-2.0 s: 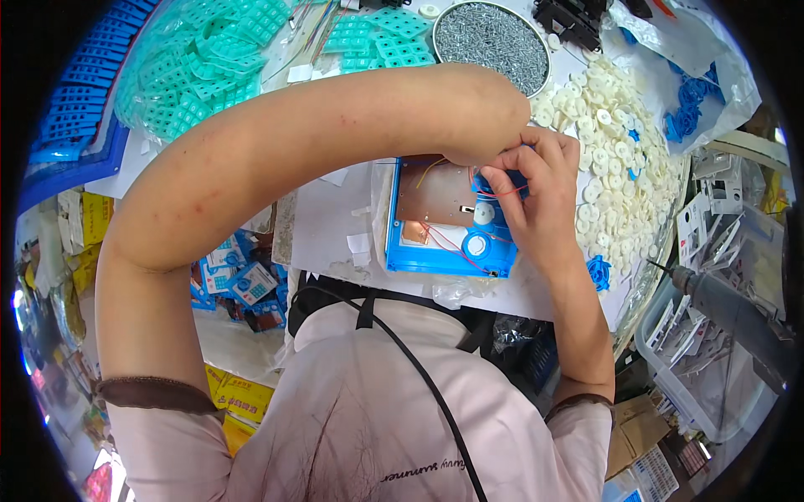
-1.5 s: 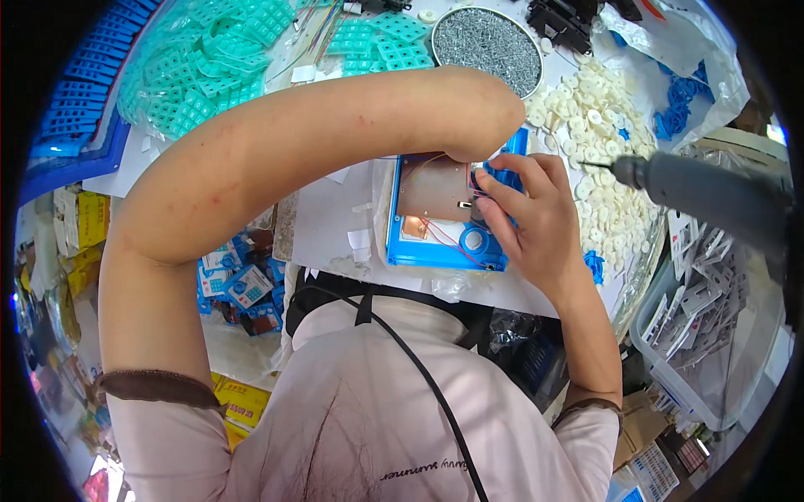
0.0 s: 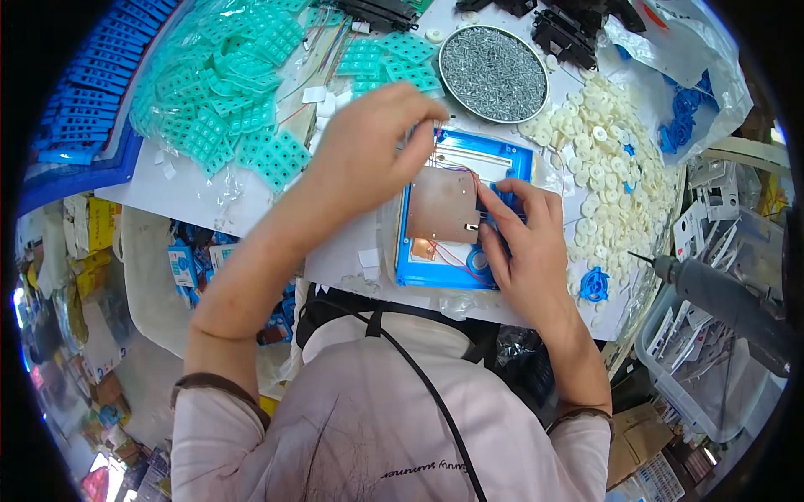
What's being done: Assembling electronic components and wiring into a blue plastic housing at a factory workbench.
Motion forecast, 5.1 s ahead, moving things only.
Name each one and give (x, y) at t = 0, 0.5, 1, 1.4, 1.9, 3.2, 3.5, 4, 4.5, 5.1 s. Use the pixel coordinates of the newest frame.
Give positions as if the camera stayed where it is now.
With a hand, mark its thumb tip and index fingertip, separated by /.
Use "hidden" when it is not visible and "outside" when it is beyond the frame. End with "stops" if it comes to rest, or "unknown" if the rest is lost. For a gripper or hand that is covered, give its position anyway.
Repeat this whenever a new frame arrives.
black plastic slotted module: (564, 40) (564, 40) (564, 40) (559, 36) (574, 38) (459, 225) stops
thin colored wires with small switch: (446, 163) (440, 170) (464, 171) (474, 185) (448, 182) (461, 181) stops
left hand: (428, 130)/(440, 118) (430, 112)/(422, 101) (456, 171)/(454, 161) (452, 215)/(462, 204) (428, 200)/(428, 186) (438, 205)/(439, 195) (441, 208)/(438, 199) (441, 200)/(436, 191) (438, 211)/(435, 202) (430, 217)/(435, 210)
right hand: (488, 227)/(485, 188) (448, 244)/(450, 194) (472, 222)/(477, 160) (558, 49)/(553, 19) (574, 41)/(599, 25) (475, 254)/(493, 193) (476, 255)/(488, 210) (465, 257)/(478, 195) (471, 255)/(484, 207) (468, 254)/(478, 209)

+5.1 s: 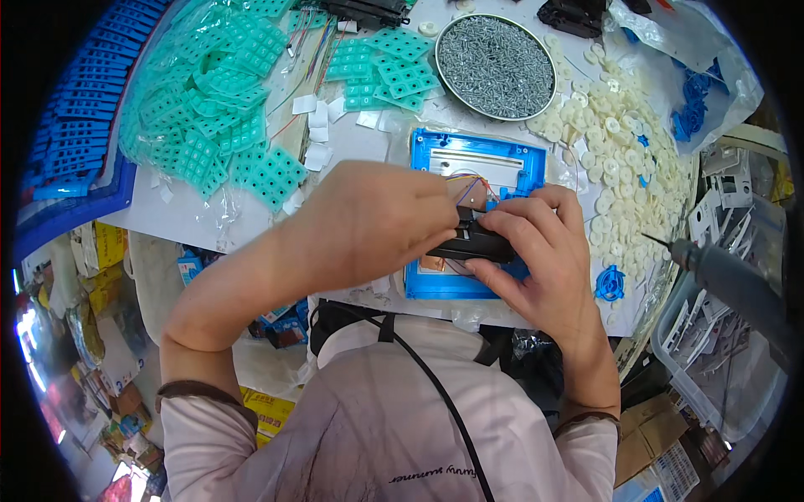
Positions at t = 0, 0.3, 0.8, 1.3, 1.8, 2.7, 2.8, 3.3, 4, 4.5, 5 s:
black plastic slotted module: (467, 237) (465, 238) (454, 235) (454, 236) (458, 234) (482, 220) (500, 200) (477, 197) (463, 226) (553, 326) (454, 250)
thin colored wires with small switch: (469, 188) (466, 190) (472, 188) (477, 190) (447, 190) (448, 183) (431, 181) (455, 231) (447, 176) (451, 180) (439, 189)
left hand: (437, 230)/(443, 222) (433, 245)/(445, 220) (450, 209)/(445, 198) (451, 207)/(441, 200) (494, 69)/(486, 63) (419, 174)/(424, 156) (420, 191)/(430, 172) (432, 289)/(456, 266) (421, 159)/(435, 151) (411, 163)/(429, 146) (431, 165)/(439, 172)
right hand: (480, 264)/(488, 219) (479, 261)/(478, 221) (480, 260)/(472, 219) (476, 260)/(470, 220) (478, 262)/(486, 211) (508, 252)/(511, 192) (525, 235)/(530, 178) (501, 224)/(506, 171) (493, 246)/(491, 201) (550, 338)/(565, 287) (472, 280)/(482, 224)

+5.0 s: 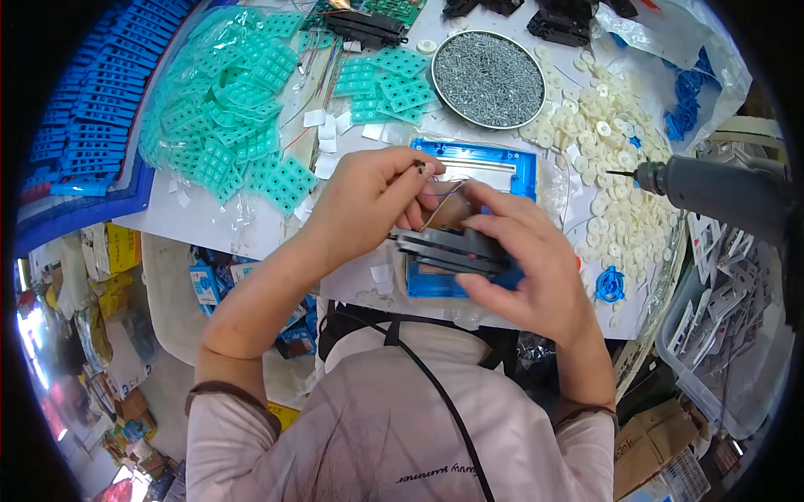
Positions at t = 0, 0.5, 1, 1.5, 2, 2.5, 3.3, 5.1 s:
black plastic slotted module: (452, 250) (421, 300) (475, 196) (454, 211) (462, 216) (460, 213) (453, 218) (462, 212)
thin colored wires with small switch: (437, 195) (467, 198) (421, 185) (433, 174) (465, 186) (445, 185) (448, 184) (452, 180)
left hand: (429, 172)/(438, 179) (438, 211)/(448, 200) (418, 194)/(426, 173) (435, 158)/(440, 140) (443, 189)/(451, 181) (417, 197)/(439, 181) (431, 201)/(433, 187) (424, 221)/(441, 203)
right hand: (469, 278)/(477, 225) (447, 322)/(444, 271) (487, 224)/(506, 179) (480, 234)/(478, 185) (481, 238)/(481, 188) (481, 238)/(484, 186) (468, 220)/(466, 181) (493, 236)/(467, 206)

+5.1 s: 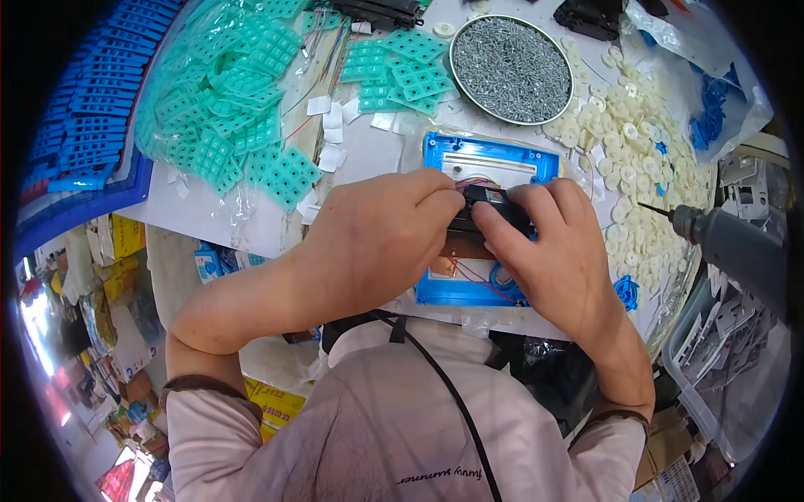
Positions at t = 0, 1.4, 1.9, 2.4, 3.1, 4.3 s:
black plastic slotted module: (477, 213) (477, 213) (500, 207) (504, 208) (481, 217) (490, 236)
gray electric screwdriver: (741, 248) (741, 248) (724, 309) (696, 350) (744, 220) (721, 370)
left hand: (437, 224)/(456, 204) (516, 79)/(505, 74) (481, 244)/(501, 230) (476, 260)/(487, 223) (449, 248)/(451, 200) (451, 271)/(458, 215)
right hand: (510, 241)/(484, 209) (582, 379)/(616, 335) (717, 400)/(763, 263) (658, 445)/(706, 329) unknown

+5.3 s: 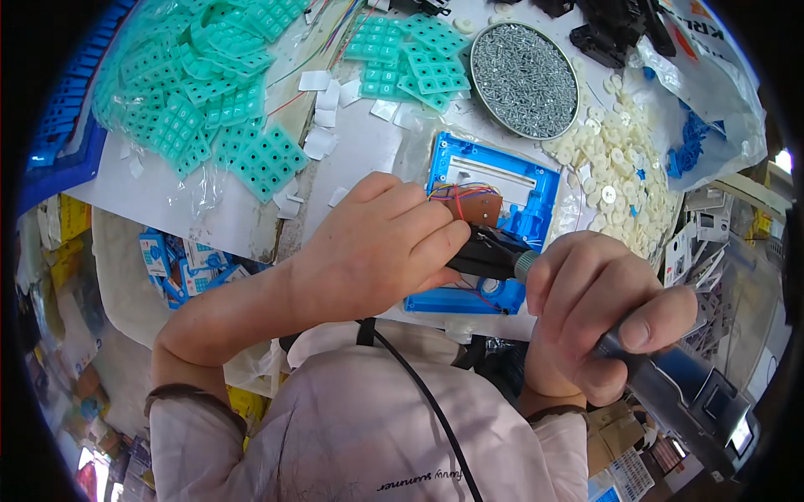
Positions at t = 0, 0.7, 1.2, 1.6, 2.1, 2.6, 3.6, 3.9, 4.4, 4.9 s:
black plastic slotted module: (480, 251) (491, 250) (496, 249) (494, 250) (489, 249) (491, 241) (500, 174) (492, 173) stops
gray electric screwdriver: (647, 364) (610, 379) (592, 388) (622, 371) (619, 365) (735, 323) (735, 323) (735, 323) (744, 287) (724, 321)
left hand: (436, 286)/(459, 234) (447, 285)/(469, 235) (453, 278)/(471, 233) (449, 279)/(466, 236) (448, 279)/(462, 235) (449, 269)/(468, 224) (464, 227)/(496, 171) (508, 105)/(505, 90) (534, 106)/(522, 95) (527, 230)/(535, 222)
right hand: (577, 408)/(634, 338) (537, 404)/(590, 358) (510, 405)/(570, 365) (541, 382)/(606, 326) (473, 350)/(560, 295) (569, 366)/(670, 372) (523, 207)/(533, 175) (700, 227)/(670, 155) unknown

